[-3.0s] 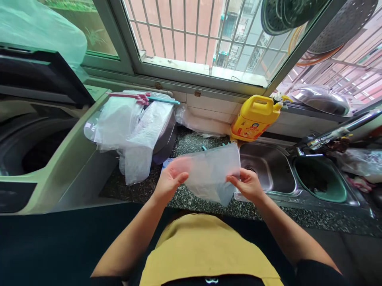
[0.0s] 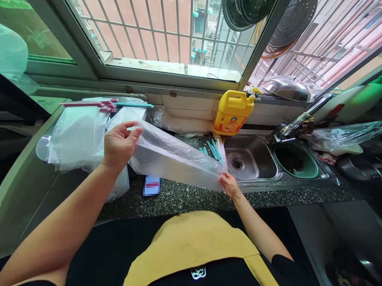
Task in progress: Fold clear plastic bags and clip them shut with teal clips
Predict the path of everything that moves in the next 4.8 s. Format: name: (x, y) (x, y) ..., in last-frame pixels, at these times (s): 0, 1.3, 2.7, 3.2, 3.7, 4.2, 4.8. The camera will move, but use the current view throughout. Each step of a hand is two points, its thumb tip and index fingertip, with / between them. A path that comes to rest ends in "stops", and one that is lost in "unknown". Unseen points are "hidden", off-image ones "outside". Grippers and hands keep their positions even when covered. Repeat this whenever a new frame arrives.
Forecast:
clear plastic bag: (174, 160) (186, 167) (204, 162) (200, 163) (187, 167) (183, 165) (179, 165)
left hand: (143, 130)/(140, 125) (193, 148)/(190, 152) (199, 186)/(197, 186) (186, 198)/(186, 198) (187, 138)/(186, 140) (170, 128)/(169, 133) (173, 137)/(171, 141)
right hand: (221, 175)/(222, 173) (198, 147)/(191, 154) (215, 141)/(212, 143) (211, 139)/(209, 140) (194, 157)/(190, 153) (191, 203)/(193, 210) (189, 184)/(190, 187)

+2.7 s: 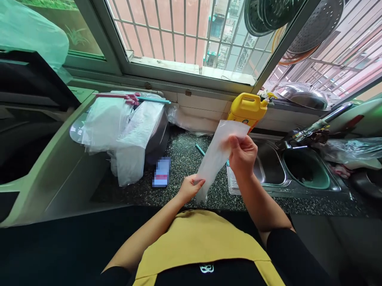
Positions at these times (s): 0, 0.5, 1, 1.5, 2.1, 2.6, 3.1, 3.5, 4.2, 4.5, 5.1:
clear plastic bag: (216, 157) (210, 159) (201, 159) (195, 159) (192, 158) (178, 143) (170, 138) (155, 143) (179, 156) (194, 156) (200, 161)
teal bag clip: (201, 149) (201, 149) (201, 149) (201, 149) (201, 149) (201, 149) (201, 149) (201, 149) (207, 137) hidden hidden
left hand: (207, 181)/(205, 182) (193, 192)/(193, 192) (206, 131)/(203, 134) (190, 121)/(188, 125) (191, 129)/(188, 134) (169, 108)/(166, 115) (142, 107)/(143, 114) (121, 110)/(126, 116) (171, 130)/(172, 134) (196, 133)/(195, 139) (199, 149)/(208, 151)
right hand: (231, 137)/(227, 139) (226, 135)/(223, 137) (209, 150)/(203, 147) (197, 197)/(198, 205) (198, 178)/(198, 181) (192, 186)/(194, 192) (205, 180)/(199, 182) (198, 176)/(198, 182) (207, 148)/(205, 144) (216, 143)/(214, 140) (231, 139)/(229, 127)

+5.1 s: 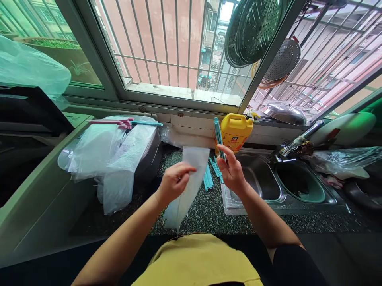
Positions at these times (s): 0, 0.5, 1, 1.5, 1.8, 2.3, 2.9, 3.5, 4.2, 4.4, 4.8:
clear plastic bag: (188, 184) (188, 186) (161, 217) (179, 204) (181, 203) (182, 192) (190, 200) (186, 205) (191, 201) stops
teal bag clip: (220, 140) (182, 176) (180, 181) (177, 185) (179, 185) (207, 170) (199, 174) (201, 176) (197, 172) (196, 171) (201, 169)
left hand: (187, 171)/(197, 172) (193, 165)/(195, 177) (175, 183)/(171, 191) (180, 180)/(184, 192) (178, 179)/(184, 191) (189, 185)/(187, 195) (195, 186)/(195, 179) (198, 181)/(195, 187) (202, 177)/(200, 177) (203, 174)/(202, 174) (202, 175)/(201, 174)
right hand: (218, 160)/(215, 149) (216, 182)/(209, 171) (207, 189)/(203, 183) (202, 193)/(199, 190) (203, 195)/(199, 192) (217, 179)/(215, 177) (207, 179)/(206, 182) (209, 184)/(206, 176) (212, 184)/(207, 178) (212, 185)/(207, 178) (212, 185)/(209, 176)

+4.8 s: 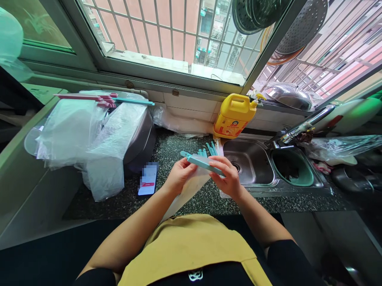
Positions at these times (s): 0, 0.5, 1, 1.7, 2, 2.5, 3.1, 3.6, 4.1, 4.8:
clear plastic bag: (189, 189) (189, 193) (191, 191) (188, 190) (188, 189) (195, 166) (194, 171) (187, 171) (183, 163) (179, 164)
teal bag clip: (202, 163) (202, 165) (204, 165) (200, 168) (203, 164) (204, 129) (197, 141) (196, 142) (188, 126) (192, 145)
left hand: (200, 163)/(199, 162) (206, 170)/(202, 168) (205, 175)/(203, 177) (195, 167)/(197, 170) (203, 180)/(203, 171) (183, 192)/(185, 194) (164, 198)/(170, 186) (188, 152)/(188, 149) (173, 137)/(174, 139) (180, 155)/(180, 153)
right hand: (211, 174)/(208, 164) (210, 171)/(207, 160) (212, 170)/(211, 166) (210, 172)/(211, 172) (211, 167)/(210, 169) (217, 136)/(216, 137) (208, 145)/(207, 145) (202, 156)/(195, 139) (188, 188)/(192, 196) (206, 168)/(207, 155)

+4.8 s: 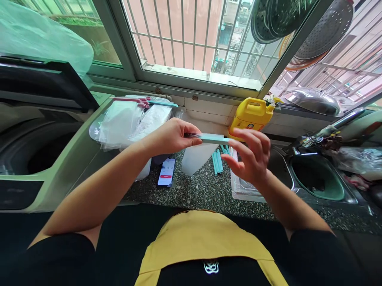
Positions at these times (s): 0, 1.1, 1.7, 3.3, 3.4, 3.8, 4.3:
clear plastic bag: (197, 156) (144, 149) (140, 154) (145, 144) (145, 144) (145, 144) (144, 140)
teal bag clip: (210, 138) (168, 101) (159, 104) (159, 98) (159, 98) hidden hidden
left hand: (202, 143)/(201, 143) (133, 145)/(130, 154) (126, 149)/(125, 161) (208, 146)/(209, 146) (206, 142)/(206, 139) (193, 133)/(194, 122) (161, 108)/(162, 99)
right hand: (223, 157)/(224, 144) (175, 99)/(175, 98) (163, 102)/(163, 102) (221, 134)/(220, 135) unknown

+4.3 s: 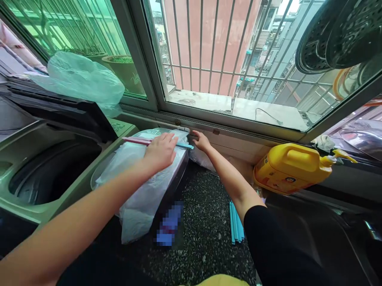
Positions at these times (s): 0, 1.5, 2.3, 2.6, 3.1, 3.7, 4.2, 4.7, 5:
clear plastic bag: (152, 181) (99, 174) (122, 175) (118, 173) stops
clear plastic bag: (203, 160) (203, 160) (203, 160) (203, 160) (203, 160) (219, 166) (218, 168) (226, 171) (228, 191)
right hand: (193, 141)/(192, 132) (167, 136)/(159, 128) (164, 175)/(162, 167) (202, 159)/(198, 152) (240, 179)/(241, 174) (242, 178)/(244, 178) (242, 181)/(241, 182) (259, 169)/(259, 170) (268, 185)/(268, 184)

